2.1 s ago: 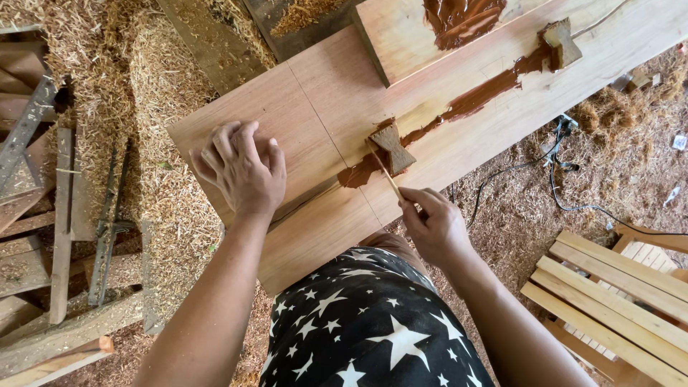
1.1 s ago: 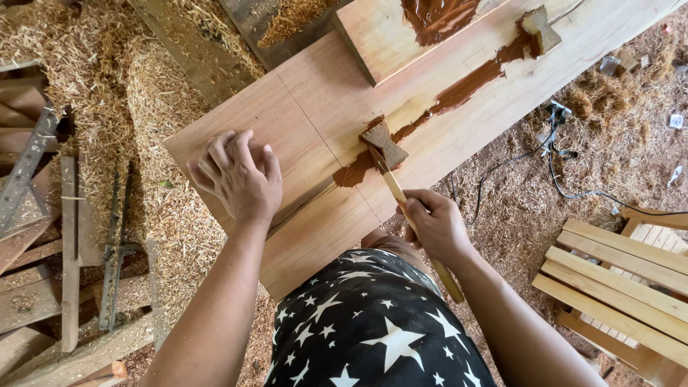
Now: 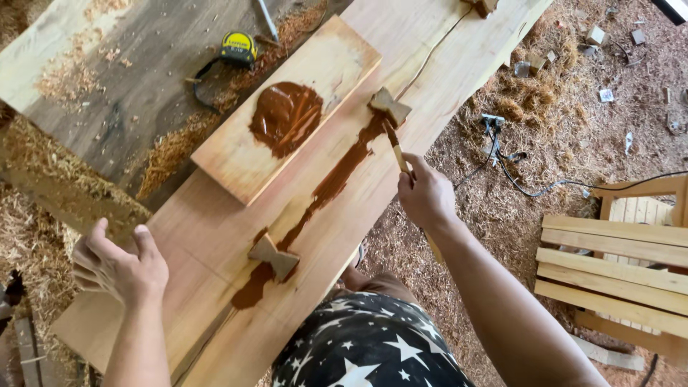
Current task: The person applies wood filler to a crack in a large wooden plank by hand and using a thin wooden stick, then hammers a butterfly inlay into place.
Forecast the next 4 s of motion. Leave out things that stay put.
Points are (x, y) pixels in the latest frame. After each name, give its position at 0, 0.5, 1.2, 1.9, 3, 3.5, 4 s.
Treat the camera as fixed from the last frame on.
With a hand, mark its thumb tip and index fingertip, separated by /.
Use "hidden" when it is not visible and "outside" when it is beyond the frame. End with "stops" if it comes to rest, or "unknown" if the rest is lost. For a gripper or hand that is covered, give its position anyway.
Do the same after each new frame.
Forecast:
thin wooden stick: (414, 191) (415, 177) (413, 172) (409, 167) (466, 118) (465, 108) (466, 103)
left hand: (141, 232)/(100, 226) (135, 205)/(109, 208) (131, 205)/(117, 211) (128, 208)/(120, 216) (100, 231)/(98, 244) (120, 215)/(77, 220) (221, 200)/(202, 201)
right hand: (404, 174)/(406, 157) (407, 164)/(409, 151) (406, 163)/(407, 152) (402, 157)/(403, 140) (446, 124)/(429, 119) (448, 118)/(433, 119) (445, 118)/(430, 117)

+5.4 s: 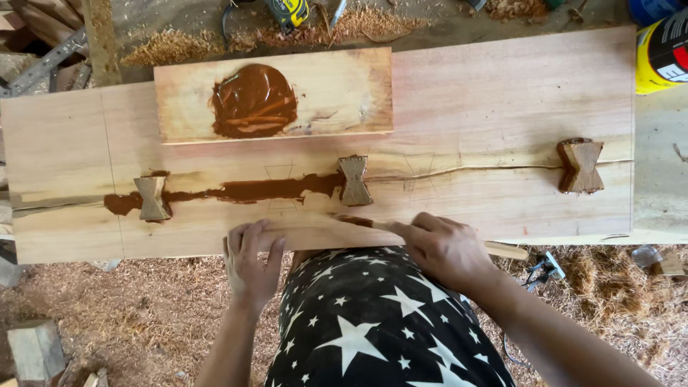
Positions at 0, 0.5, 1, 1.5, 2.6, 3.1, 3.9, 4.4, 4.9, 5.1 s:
thin wooden stick: (430, 234) (455, 232) (424, 243) (424, 244) (452, 101) (453, 115) (486, 158) (472, 146) stops
left hand: (281, 239)/(264, 224) (280, 240)/(263, 224) (279, 238)/(264, 224) (281, 239)/(265, 223) (289, 247)/(274, 236) (293, 247)/(276, 244) (298, 248)/(282, 246) (301, 246)/(284, 244) (299, 248)/(286, 249) (301, 247)/(289, 249)
right hand: (407, 239)/(386, 226) (425, 226)/(409, 215) (407, 236)/(401, 221) (409, 238)/(402, 222) (429, 123)/(409, 137) (428, 139)/(414, 152) (453, 162)/(447, 159) (437, 159)/(440, 157) (443, 161)/(444, 162) (444, 160)/(437, 158)

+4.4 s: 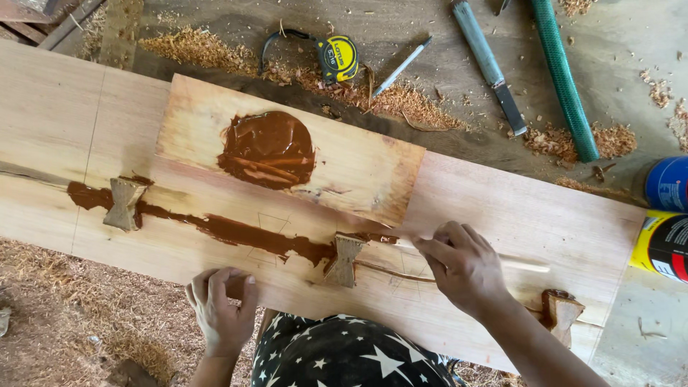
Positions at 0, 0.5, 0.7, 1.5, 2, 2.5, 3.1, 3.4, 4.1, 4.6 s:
thin wooden stick: (454, 250) (453, 251) (456, 255) (471, 239) (470, 234) (464, 240) (464, 251) (464, 253) (443, 249) (474, 260)
right hand: (417, 249)/(420, 247) (421, 251)/(422, 252) (423, 255)/(417, 249) (426, 242)/(412, 236) (424, 246)/(413, 240) (421, 248)/(410, 242) (426, 258)/(410, 248) (430, 252)/(429, 246) (411, 247)/(400, 247) (436, 253)/(435, 251)

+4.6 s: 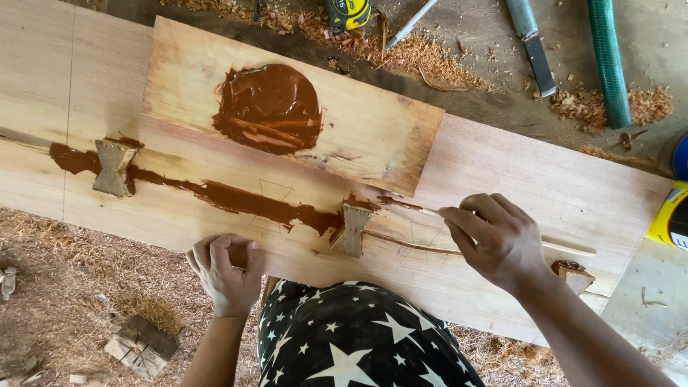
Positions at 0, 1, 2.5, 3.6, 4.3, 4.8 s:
thin wooden stick: (487, 226) (459, 238) (273, 275) (266, 257) (278, 244) (285, 245)
left hand: (251, 243)/(237, 242) (257, 228)/(240, 222) (193, 197)/(194, 192) (184, 197)/(184, 192) (190, 202)/(195, 195) (188, 201)/(190, 196)
right hand: (446, 217)/(446, 216) (431, 226)/(435, 219) (286, 246)/(307, 240) (274, 238)/(293, 230) (285, 228)/(301, 218) (295, 227)/(315, 217)

